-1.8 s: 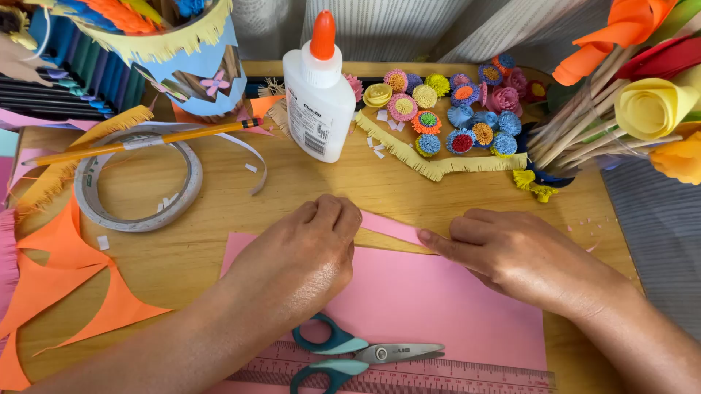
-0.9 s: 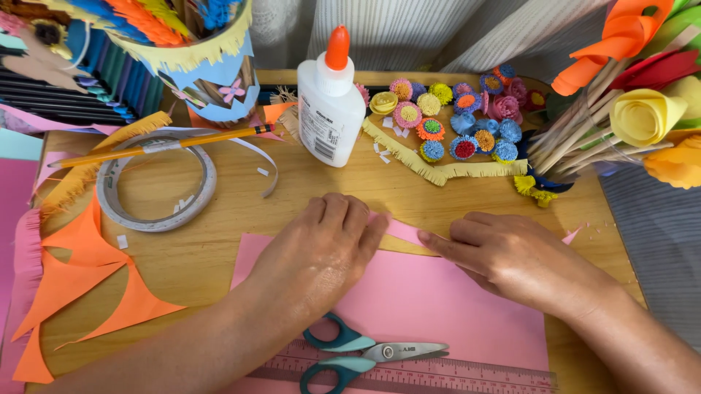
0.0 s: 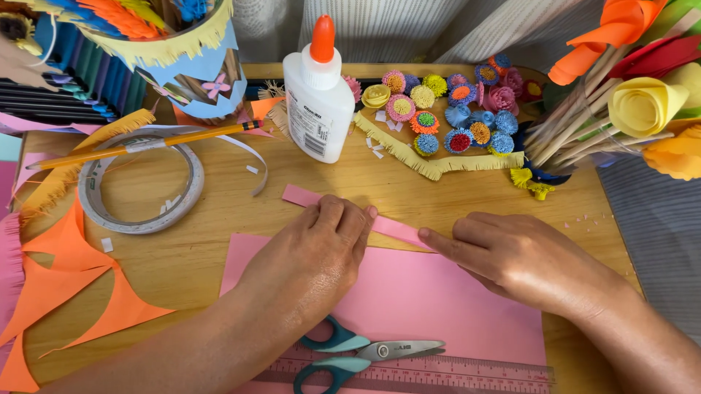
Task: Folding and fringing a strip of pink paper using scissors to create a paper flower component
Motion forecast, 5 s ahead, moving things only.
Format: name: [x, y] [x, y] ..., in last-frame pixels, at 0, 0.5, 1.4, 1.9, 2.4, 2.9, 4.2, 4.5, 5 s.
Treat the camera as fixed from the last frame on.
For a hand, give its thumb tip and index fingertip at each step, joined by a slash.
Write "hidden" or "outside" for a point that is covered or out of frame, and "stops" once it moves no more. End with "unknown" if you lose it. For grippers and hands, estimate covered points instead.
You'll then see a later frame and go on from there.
pink paper strip: [407, 233] [406, 233] [407, 233] [380, 221] [388, 225] [388, 224] [385, 223] [386, 223] [399, 228]
left hand: [346, 241]/[373, 202] [346, 236]/[369, 199] [354, 244]/[375, 211] [357, 238]/[373, 207] [327, 284]/[372, 207] [314, 310]/[372, 209] [343, 254]/[369, 206] [346, 248]/[366, 205] [373, 258]/[381, 235]
right hand: [463, 247]/[421, 231] [459, 247]/[414, 232] [452, 247]/[417, 232] [427, 235]/[387, 219] [460, 249]/[421, 225] [454, 248]/[429, 223] [466, 247]/[424, 226] [462, 246]/[418, 227] [474, 253]/[426, 230]

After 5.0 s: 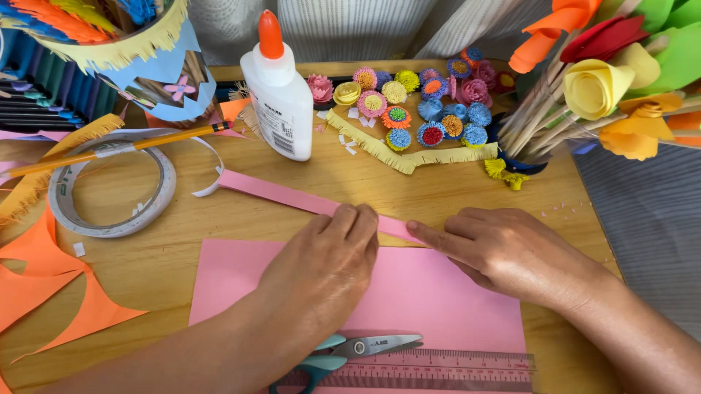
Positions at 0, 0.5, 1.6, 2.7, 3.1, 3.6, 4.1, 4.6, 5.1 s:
pink paper strip: [383, 224] [394, 228] [339, 209] [358, 210] [359, 209] [356, 207] [360, 209] [370, 217] [367, 215]
left hand: [358, 254]/[366, 231] [361, 254]/[388, 210] [367, 244]/[385, 204] [395, 253]/[418, 212] [394, 254]/[420, 211] [400, 251]/[404, 218] [436, 249]/[447, 219] [417, 265]/[429, 246] [418, 260]/[428, 241]
right hand: [460, 246]/[410, 224] [480, 256]/[442, 228] [479, 249]/[438, 231] [492, 259]/[467, 233] [492, 260]/[467, 234] [489, 262]/[464, 235] [491, 260]/[466, 235] [516, 247]/[499, 233] [521, 253]/[500, 239]

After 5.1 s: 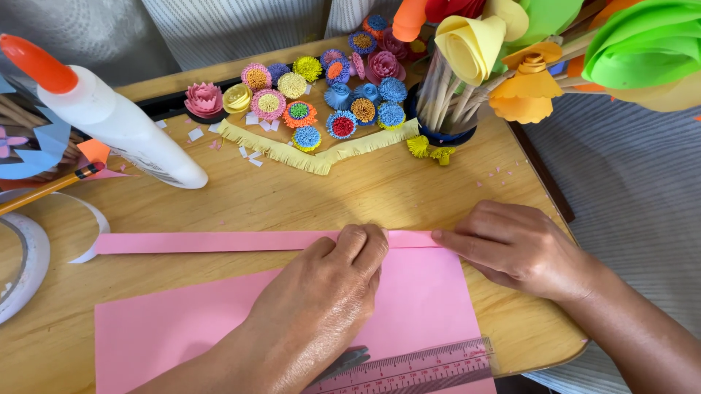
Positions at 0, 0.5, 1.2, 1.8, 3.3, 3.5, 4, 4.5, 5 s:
pink paper strip: [288, 240] [287, 239] [286, 239] [286, 239] [243, 239] [260, 246] [221, 249] [204, 241] [239, 240]
left hand: [354, 276]/[365, 251] [356, 279]/[366, 250] [355, 278]/[366, 249] [354, 276]/[364, 251] [296, 280]/[308, 232] [200, 295]/[210, 231] [128, 252]/[121, 247] [130, 264]/[130, 248] [161, 256]/[144, 268]
right hand: [459, 247]/[436, 236] [462, 247]/[434, 235] [461, 249]/[434, 232] [464, 245]/[434, 235] [400, 381]/[411, 248] [399, 374]/[405, 249] [341, 260]/[334, 231] [207, 244]/[201, 231] [186, 254]/[206, 245]

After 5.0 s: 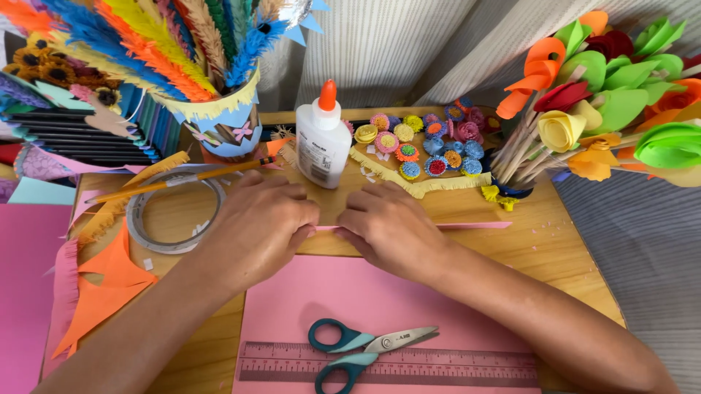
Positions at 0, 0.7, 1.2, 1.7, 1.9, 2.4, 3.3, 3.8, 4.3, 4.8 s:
pink paper strip: [372, 228] [495, 208] [509, 235] [535, 240] [515, 237] [545, 270] [560, 261] [572, 247] [569, 235] [575, 252]
teal-handled scissors: [370, 346] [370, 346] [370, 346] [370, 346] [370, 346] [370, 346] [364, 348] [406, 227] [408, 215] [393, 224]
left hand: [313, 228]/[301, 234] [352, 194]/[349, 215] [335, 177]/[341, 187] [376, 219]/[358, 224] [385, 217]/[370, 228] [353, 260]/[346, 261] [326, 370]/[323, 333] [373, 257]/[364, 238] [394, 251]/[395, 216] [411, 265]/[389, 232]
right hand: [335, 229]/[348, 227] [486, 334]/[452, 267] [420, 211]/[401, 197] [416, 218]/[411, 206] [406, 223]/[402, 196] [397, 208]/[392, 202] [417, 197]/[408, 180] [441, 206]/[407, 202] [496, 192]/[416, 187] [443, 193]/[442, 175]

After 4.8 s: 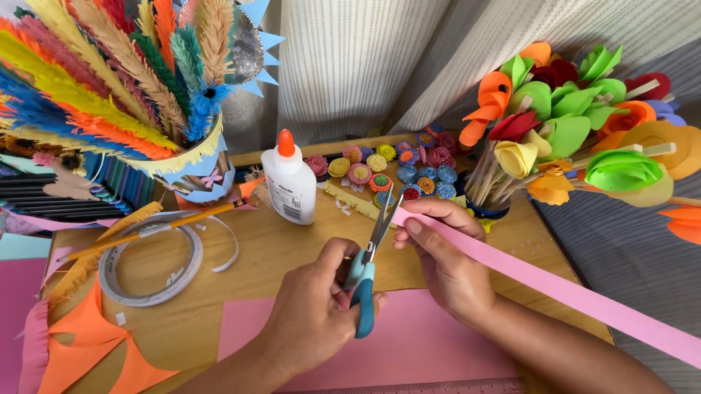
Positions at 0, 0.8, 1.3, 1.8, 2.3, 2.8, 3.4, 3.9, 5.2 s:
pink paper strip: [544, 283] [539, 268] [532, 268] [534, 272] [538, 284] [539, 290] [540, 288] [538, 286] [538, 282]
teal-handled scissors: [368, 258] [372, 267] [371, 267] [370, 269] [372, 274] [372, 275] [373, 278] stops
left hand: [385, 303]/[361, 270] [368, 315]/[365, 291] [362, 314]/[360, 294] [359, 314]/[358, 296] [362, 322]/[361, 301] [357, 323]/[364, 298] [358, 326]/[358, 307] [358, 328]/[359, 306] [363, 330]/[360, 310]
right hand: [410, 227]/[409, 209] [404, 240]/[411, 224] [403, 242]/[409, 225] [402, 242]/[410, 226] [402, 244]/[411, 229] [402, 245]/[411, 231] [402, 249]/[412, 236] stops

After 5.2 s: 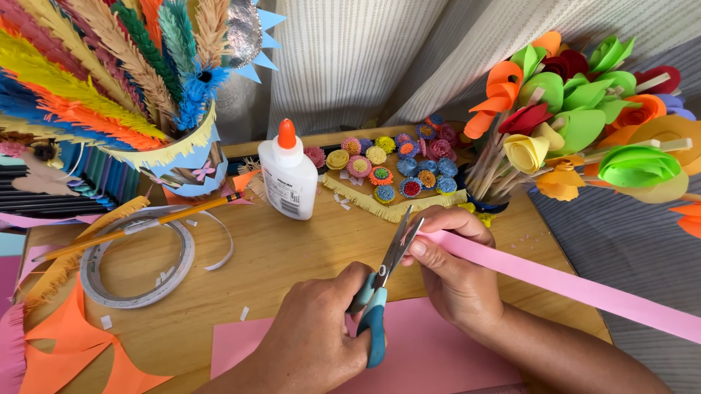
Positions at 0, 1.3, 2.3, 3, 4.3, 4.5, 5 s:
pink paper strip: [553, 280] [555, 289] [560, 291] [564, 299] stops

